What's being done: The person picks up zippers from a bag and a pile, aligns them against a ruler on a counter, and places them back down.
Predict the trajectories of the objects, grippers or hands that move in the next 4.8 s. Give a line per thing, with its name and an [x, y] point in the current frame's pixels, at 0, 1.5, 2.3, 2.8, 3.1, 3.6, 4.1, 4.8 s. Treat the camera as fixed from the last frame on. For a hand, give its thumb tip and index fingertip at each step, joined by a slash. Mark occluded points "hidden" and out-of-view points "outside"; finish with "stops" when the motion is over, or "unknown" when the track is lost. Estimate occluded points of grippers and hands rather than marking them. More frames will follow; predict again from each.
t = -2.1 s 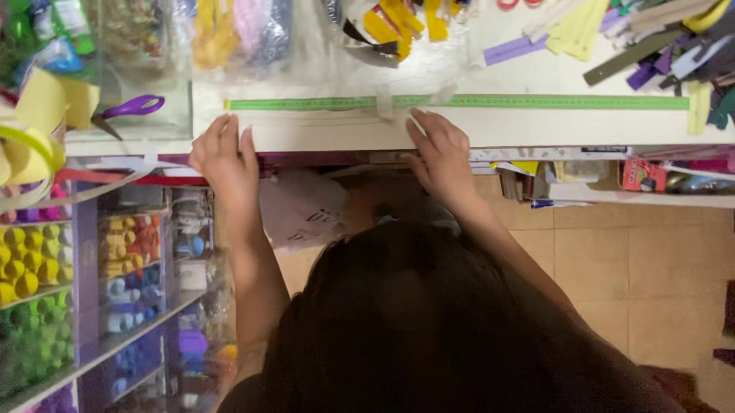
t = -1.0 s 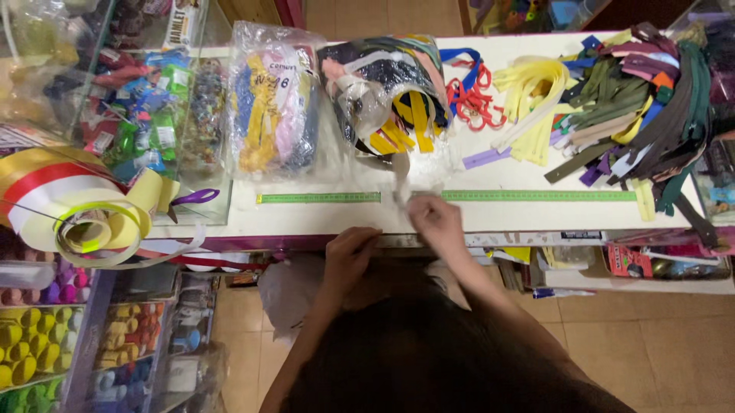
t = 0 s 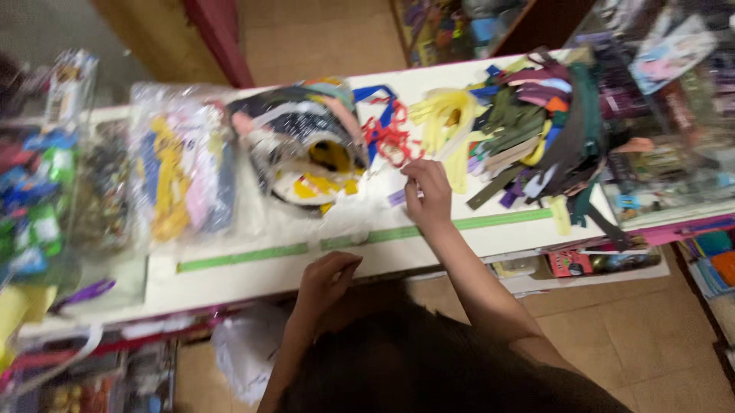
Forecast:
white zipper: [451, 142] [308, 246] [248, 276] [253, 269] [257, 263] [266, 263] [265, 269] [260, 260]
left hand: [355, 264]/[362, 260] [254, 265]/[261, 270] [192, 277]/[161, 287] [180, 277]/[179, 277] [191, 282]/[183, 275] [198, 283]/[195, 276] [203, 286]/[190, 278] [205, 286]/[179, 273]
right hand: [412, 177]/[400, 172] [368, 247]/[359, 234] [342, 259]/[337, 255] [345, 257]/[338, 255] [335, 256]/[326, 244] [330, 259]/[329, 239] [340, 273]/[340, 266] [337, 273]/[336, 254]

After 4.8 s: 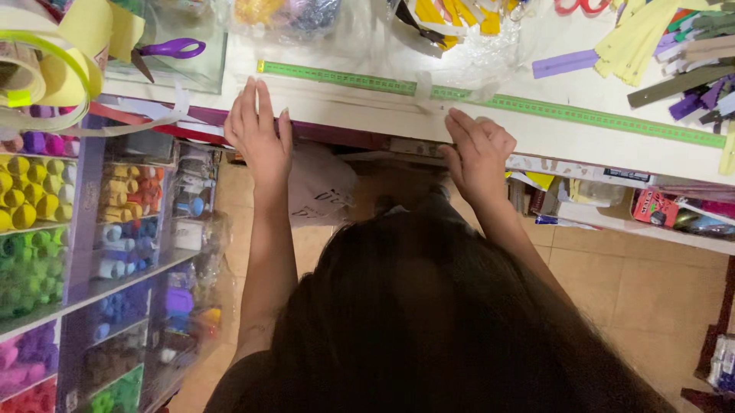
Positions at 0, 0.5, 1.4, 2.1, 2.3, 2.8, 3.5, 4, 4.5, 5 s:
white zipper: [356, 99] [362, 99] [449, 160] outside outside outside stops
pale yellow zipper: hidden hidden hidden hidden hidden outside outside [529, 59] [396, 103] [347, 118]
left hand: [288, 110]/[263, 84] [284, 112]/[266, 85] [413, 128]/[419, 120] [456, 40]/[446, 58] [460, 50]/[448, 51] [586, 73]/[572, 79] [547, 49]/[559, 59] [497, 31]/[514, 18] [326, 76]/[321, 68] [260, 96]/[243, 84]
right hand: [440, 142]/[447, 119] [444, 139]/[449, 120] [438, 122]/[433, 121] outside [528, 23]/[523, 1] [603, 64]/[602, 57] [662, 36]/[672, 26] [580, 80]/[578, 75] [504, 132]/[504, 130] [443, 132]/[449, 139]

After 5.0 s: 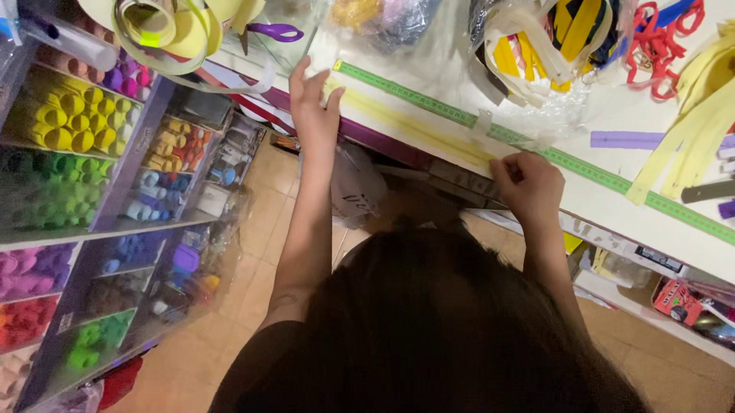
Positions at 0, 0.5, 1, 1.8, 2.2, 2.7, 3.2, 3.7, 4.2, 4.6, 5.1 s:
pale yellow zipper: [411, 126] [425, 121] [427, 112] [437, 110] [460, 109] [467, 115] [587, 105] [525, 17] [541, 27] stops
pale yellow zipper: hidden hidden hidden hidden hidden [734, 125] [734, 125] [734, 125] [731, 137] outside [562, 168]
left hand: [340, 86]/[329, 72] [352, 97]/[336, 79] [357, 99]/[347, 78] [361, 86]/[353, 70] [372, 115]/[367, 116] [462, 176]/[469, 173] [508, 168]/[521, 158] [501, 176]/[511, 174] [553, 198]/[564, 197] [595, 184]/[595, 185] [524, 124]/[535, 124]
right hand: [497, 163]/[501, 171] [507, 165]/[508, 155] [499, 171]/[507, 155] [496, 168]/[516, 146] [508, 176]/[517, 167] [479, 168]/[479, 162] [579, 137]/[587, 137] [525, 70]/[544, 56] [628, 195]/[654, 179] [639, 186]/[653, 180] [581, 206]/[584, 197]

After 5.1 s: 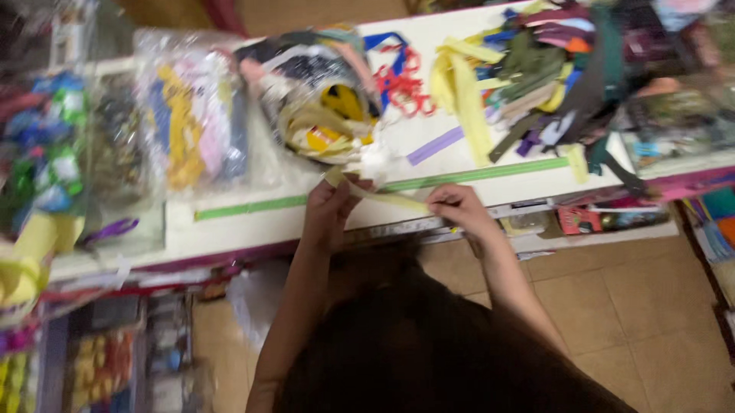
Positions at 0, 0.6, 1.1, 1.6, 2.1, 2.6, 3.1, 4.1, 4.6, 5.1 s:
pale yellow zipper: [385, 196] [293, 219] [278, 229] [279, 224] [282, 219] [283, 217] [285, 216] [277, 211] [317, 190] [318, 127]
left hand: [345, 181]/[355, 177] [225, 226]/[223, 233] [201, 236]/[189, 228] [204, 227]/[188, 234] [212, 231]/[200, 231] [224, 234]/[202, 224] [219, 232]/[200, 222] [243, 233]/[220, 219] [287, 236]/[287, 235] [339, 224]/[342, 210]
right hand: [429, 208]/[426, 201] [392, 216]/[387, 210] [365, 208]/[364, 199] [357, 239]/[349, 223] [360, 242]/[352, 223] [358, 245]/[349, 221] [360, 242]/[351, 217] [350, 232]/[348, 208] [356, 230]/[357, 231] [348, 165]/[349, 158]

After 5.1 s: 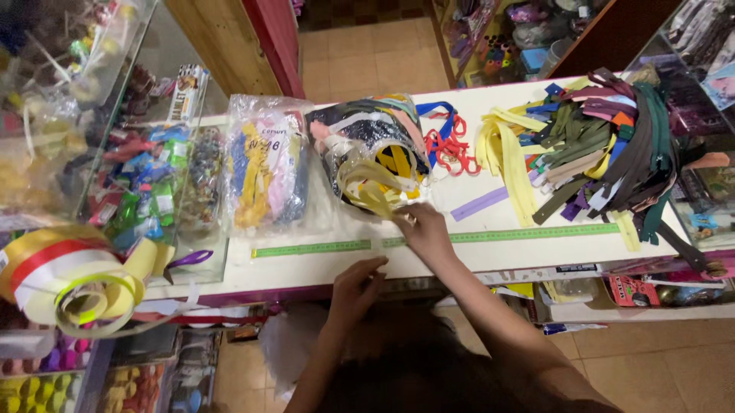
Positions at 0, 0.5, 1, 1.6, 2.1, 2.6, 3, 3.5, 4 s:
pale yellow zipper: [513, 172] [513, 172] [518, 173] [464, 214] [397, 237] [340, 267] [342, 272] [338, 273] [330, 269]
left hand: [383, 273]/[387, 260] [398, 266]/[403, 263] [476, 251]/[482, 247] [439, 192]/[440, 180] [331, 224]/[331, 214] [262, 270]/[257, 265] [267, 276]/[260, 272] [261, 277]/[268, 278] [260, 290]/[266, 281]
right hand: [394, 218]/[395, 212] [455, 202]/[449, 197] [519, 219]/[518, 224] [511, 247]/[506, 249] [491, 248]/[491, 249] [432, 261]/[432, 261] [431, 261]/[430, 262] [422, 262]/[419, 265] [412, 271]/[404, 268]

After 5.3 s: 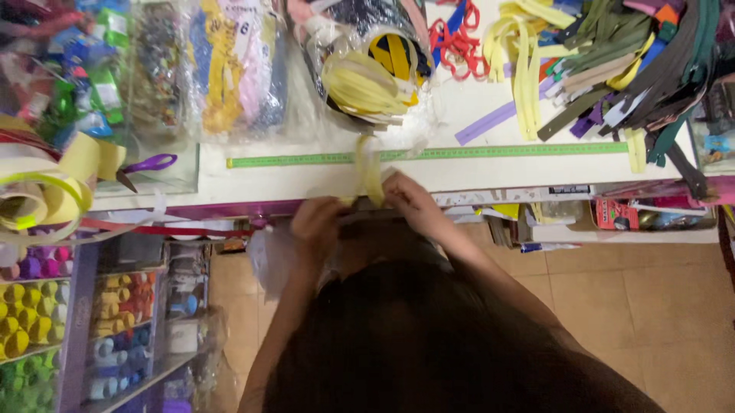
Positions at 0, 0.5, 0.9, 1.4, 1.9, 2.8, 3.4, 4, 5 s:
pale yellow zipper: [367, 161] [361, 86] [358, 81] [367, 93] stops
pale yellow zipper: [526, 80] [526, 80] [526, 80] [533, 69] [493, 71] [400, 164] [320, 187] [326, 184] [317, 170]
left hand: [335, 206]/[342, 205] [378, 208]/[381, 205] [385, 200]/[388, 195] [450, 166]/[461, 163] [481, 112]/[494, 107] [339, 154]/[328, 124] [241, 186]/[234, 183] [263, 197]/[247, 183] [259, 182]/[241, 168]
right hand: [385, 194]/[383, 197] [396, 121]/[397, 120] [393, 88]/[386, 80] [523, 127]/[526, 120] [511, 134]/[515, 129] [475, 168]/[479, 165] [399, 188]/[395, 183] [403, 205]/[402, 182] [400, 205]/[399, 171]

